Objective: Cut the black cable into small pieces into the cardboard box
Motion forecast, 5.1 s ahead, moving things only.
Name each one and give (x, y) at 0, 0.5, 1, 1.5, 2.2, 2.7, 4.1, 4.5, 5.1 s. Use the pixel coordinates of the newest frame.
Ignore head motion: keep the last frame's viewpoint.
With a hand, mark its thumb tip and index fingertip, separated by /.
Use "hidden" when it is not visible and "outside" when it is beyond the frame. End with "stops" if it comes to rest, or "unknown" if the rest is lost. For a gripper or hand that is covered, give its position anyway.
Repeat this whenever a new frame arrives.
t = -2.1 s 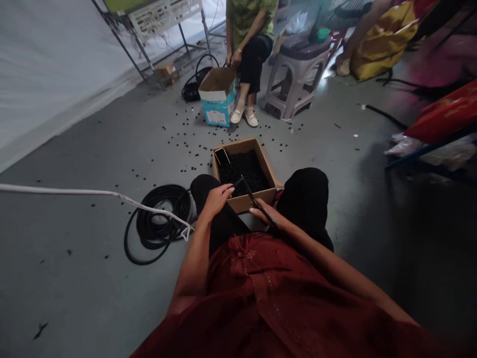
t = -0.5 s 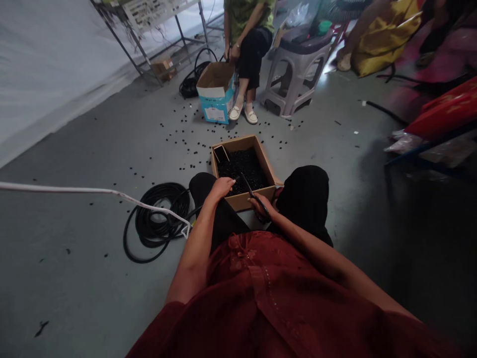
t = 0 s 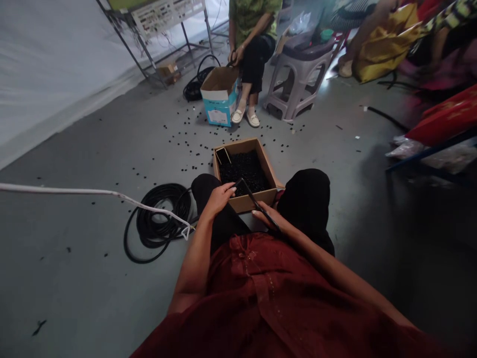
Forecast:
left hand: (235, 188)/(238, 185) (240, 193)/(240, 187) (241, 195)/(241, 189) (239, 190)/(238, 190) (230, 184)/(232, 179) (237, 189)/(239, 188) (234, 193)/(234, 195) (234, 192)/(233, 195) (233, 188)/(233, 187)
right hand: (252, 212)/(251, 207) (249, 213)/(250, 205) (250, 209)/(251, 207) (249, 204)/(248, 203) (249, 207)/(250, 205) (245, 211)/(245, 205) (249, 203)/(249, 203) (248, 202)/(249, 201) (253, 204)/(254, 206)

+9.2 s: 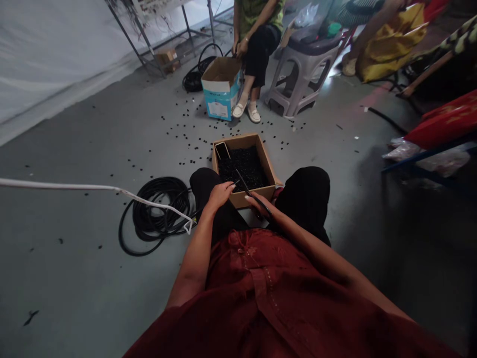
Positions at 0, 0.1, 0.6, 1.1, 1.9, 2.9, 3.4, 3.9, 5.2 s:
black scissors: (249, 192) (249, 192) (249, 193) (248, 193) (252, 192) (251, 199) (255, 203) (255, 203) (248, 192)
right hand: (245, 198)/(247, 202) (245, 199)/(248, 202) (245, 200)/(245, 199) (247, 200)/(246, 198) (248, 198)/(249, 200) (249, 204)/(249, 206) (254, 213)/(254, 212) (254, 212)/(253, 208) (243, 198)/(244, 200)

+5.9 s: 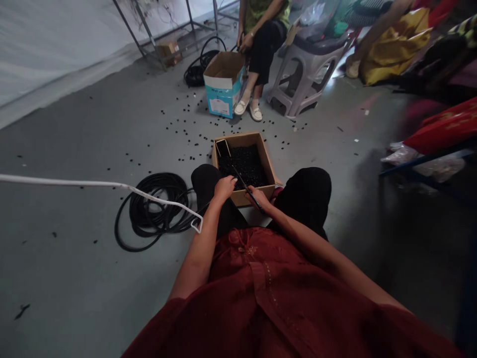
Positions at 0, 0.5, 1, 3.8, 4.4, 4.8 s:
black scissors: (248, 189) (254, 191) (255, 199) (259, 171) (253, 128) (251, 132)
long coiled black cable: (156, 207) (155, 208) (155, 208) (148, 190) (156, 157) (161, 154)
left hand: (235, 180)/(236, 183) (236, 180)/(237, 180) (234, 184)/(232, 180) (225, 137)/(225, 132) (233, 115)/(236, 112) (235, 122)/(237, 120)
right hand: (247, 196)/(245, 194) (252, 198)/(253, 201) (252, 202)/(254, 206) (252, 169)/(254, 178) (247, 129)/(249, 137) (247, 133)/(247, 138)

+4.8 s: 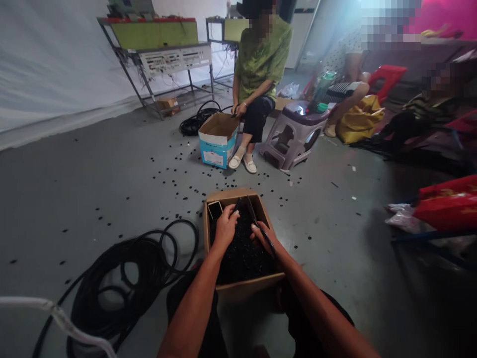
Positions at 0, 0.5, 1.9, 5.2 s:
long coiled black cable: (116, 288) (139, 277) (146, 271) (156, 249)
left hand: (236, 213)/(237, 206) (231, 209)/(232, 205) (254, 212)/(253, 209) unknown

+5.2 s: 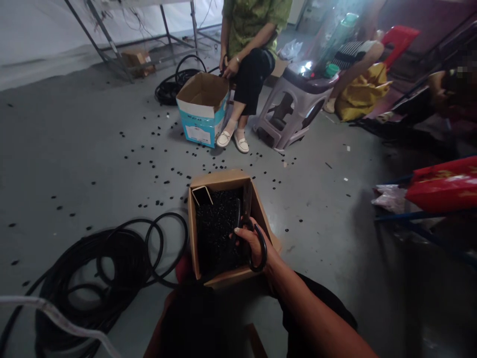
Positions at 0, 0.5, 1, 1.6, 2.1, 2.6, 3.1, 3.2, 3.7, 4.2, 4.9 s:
black scissors: (249, 224) (249, 223) (251, 220) (250, 216) (236, 220) (239, 231) (242, 232) (243, 233) (242, 235) (244, 240) (253, 229)
long coiled black cable: (93, 278) (96, 287) (88, 313) (80, 316) (73, 312) (85, 308) (97, 301) (96, 301) (99, 301) (99, 299) (98, 304)
right hand: (235, 229)/(240, 222) (234, 229)/(238, 221) (237, 228)/(240, 218) (235, 226)/(239, 215) (228, 234)/(231, 220) (228, 243)/(230, 230) (233, 240)/(233, 235) (233, 242)/(234, 239) (239, 247)/(237, 244) (241, 253)/(240, 253) (241, 235)/(242, 234)

